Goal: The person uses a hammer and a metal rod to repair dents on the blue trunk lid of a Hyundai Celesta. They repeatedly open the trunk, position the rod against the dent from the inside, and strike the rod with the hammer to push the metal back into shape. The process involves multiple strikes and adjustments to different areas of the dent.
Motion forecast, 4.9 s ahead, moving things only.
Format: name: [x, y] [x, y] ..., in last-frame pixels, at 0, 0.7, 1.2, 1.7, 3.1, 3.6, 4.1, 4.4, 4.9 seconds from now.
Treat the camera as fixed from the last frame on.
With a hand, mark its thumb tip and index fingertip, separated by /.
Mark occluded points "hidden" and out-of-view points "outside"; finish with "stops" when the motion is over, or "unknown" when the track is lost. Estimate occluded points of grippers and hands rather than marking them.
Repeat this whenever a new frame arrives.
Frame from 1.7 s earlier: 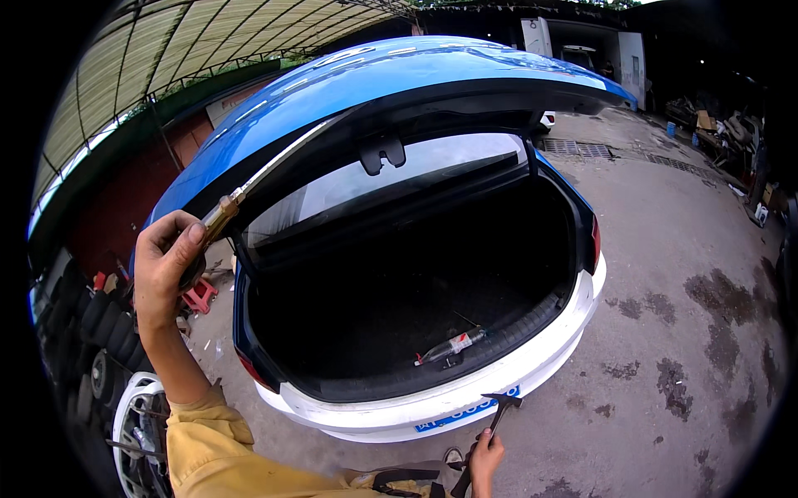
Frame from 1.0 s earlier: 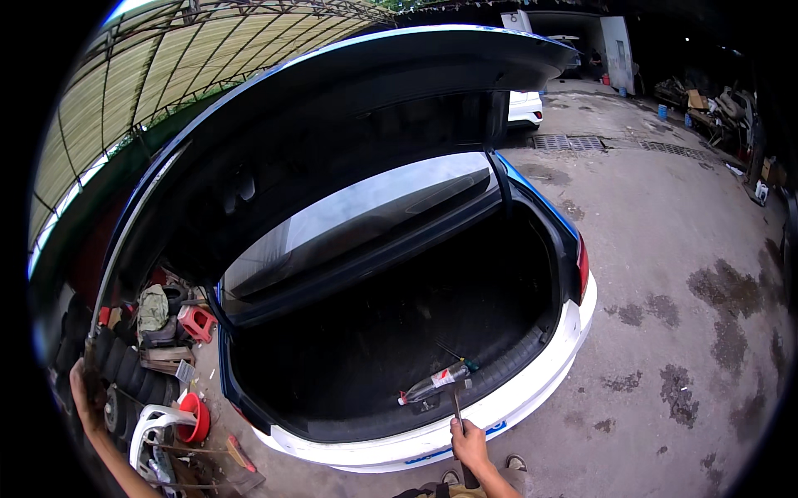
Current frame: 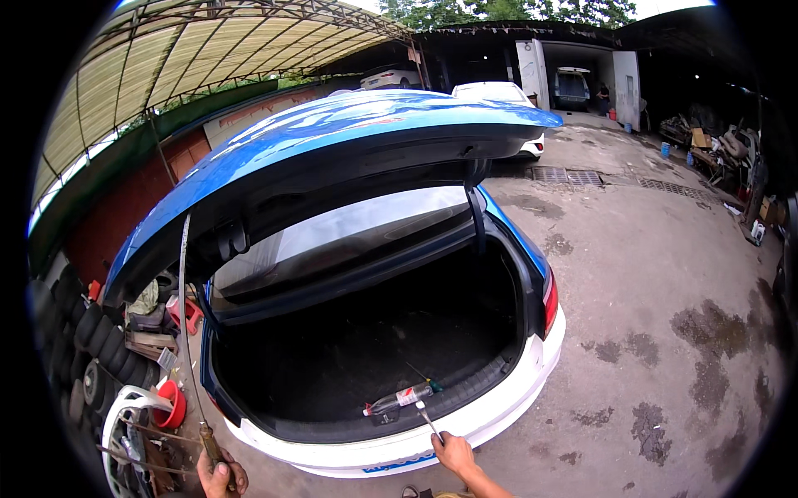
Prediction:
blue trunk lid: [330, 143] [196, 244] [196, 244] [196, 244] hidden hidden [254, 194] [352, 182] [334, 183]
body hammer: [436, 433] [453, 416] [434, 406] stops
long metal rod with amber handle: [187, 355] [163, 385] [157, 399] [181, 380] [434, 342] [443, 346] stops
screwdriver with green and yellow handle: [425, 378] [425, 378] [425, 378] [425, 378] [425, 378] [428, 378] [445, 340] [528, 351] [582, 341]
left hand: [217, 465]/[222, 455] [222, 467]/[223, 465] [195, 457]/[198, 463] [229, 481]/[238, 474] unknown
right hand: [433, 437]/[441, 443] [453, 418]/[458, 414] [440, 404]/[437, 399] [341, 405]/[343, 401] [453, 352]/[452, 351] [436, 390]/[438, 383] [447, 359]/[453, 366] [520, 375]/[520, 368] [560, 357]/[563, 328]

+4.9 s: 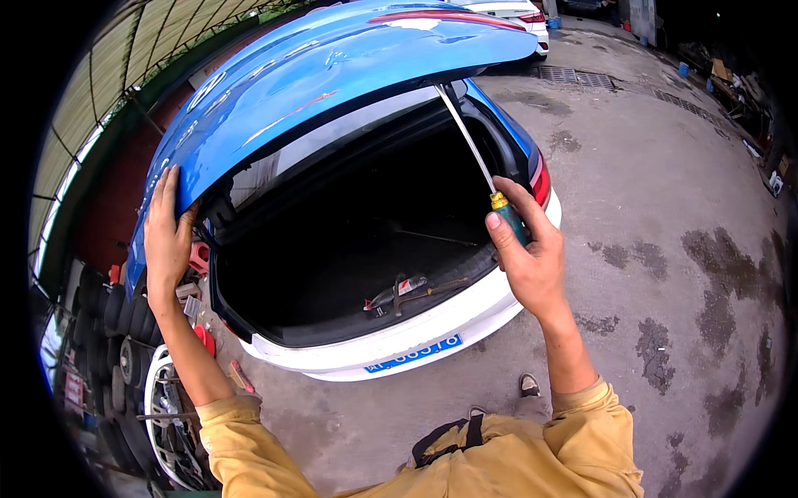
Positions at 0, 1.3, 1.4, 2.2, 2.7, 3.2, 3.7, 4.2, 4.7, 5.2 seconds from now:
blue trunk lid: [287, 87] [318, 30] [312, 37] [334, 95] [364, 155] [365, 160] [358, 153] [366, 174] [361, 165] [355, 164]
screwdriver with green and yellow handle: [486, 178] [480, 39] [486, 30] [504, 136] [519, 227] [514, 230] [500, 238] [496, 250] [495, 236] [495, 234]
left hand: [194, 197]/[181, 160] [300, 23]/outside [300, 23]/outside [324, 127]/[346, 78] [334, 230]/[335, 207] [339, 230]/[343, 217] [335, 238]/[349, 216] [346, 258]/[350, 241] [349, 246]/[354, 232] [355, 241]/[361, 228]
right hand: [496, 215]/[502, 185] [491, 82]/[492, 53] [502, 70]/[500, 48] [518, 189]/[523, 156] [505, 264]/[515, 263] [501, 258]/[512, 259] [482, 264]/[495, 276] [477, 265]/[486, 270] [479, 255]/[489, 264] [475, 256]/[483, 264]

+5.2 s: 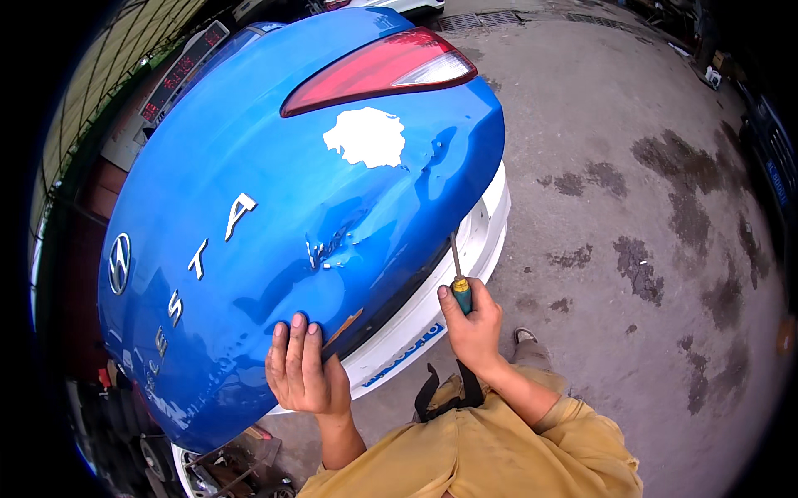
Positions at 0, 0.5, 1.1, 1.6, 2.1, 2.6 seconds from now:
screwdriver with green and yellow handle: [458, 270] [449, 288] [443, 270] [443, 282] [448, 268] [448, 270]
left hand: [311, 335]/[312, 326] [317, 352]/[319, 344] [312, 342]/[315, 327] [322, 351]/[326, 342] [312, 347]/[316, 336] [316, 345]/[323, 337]
right hand: [441, 292]/[452, 293] [424, 299]/[437, 299] [424, 285]/[435, 290] [422, 292]/[434, 290] [427, 283]/[442, 280] [427, 286]/[437, 282]

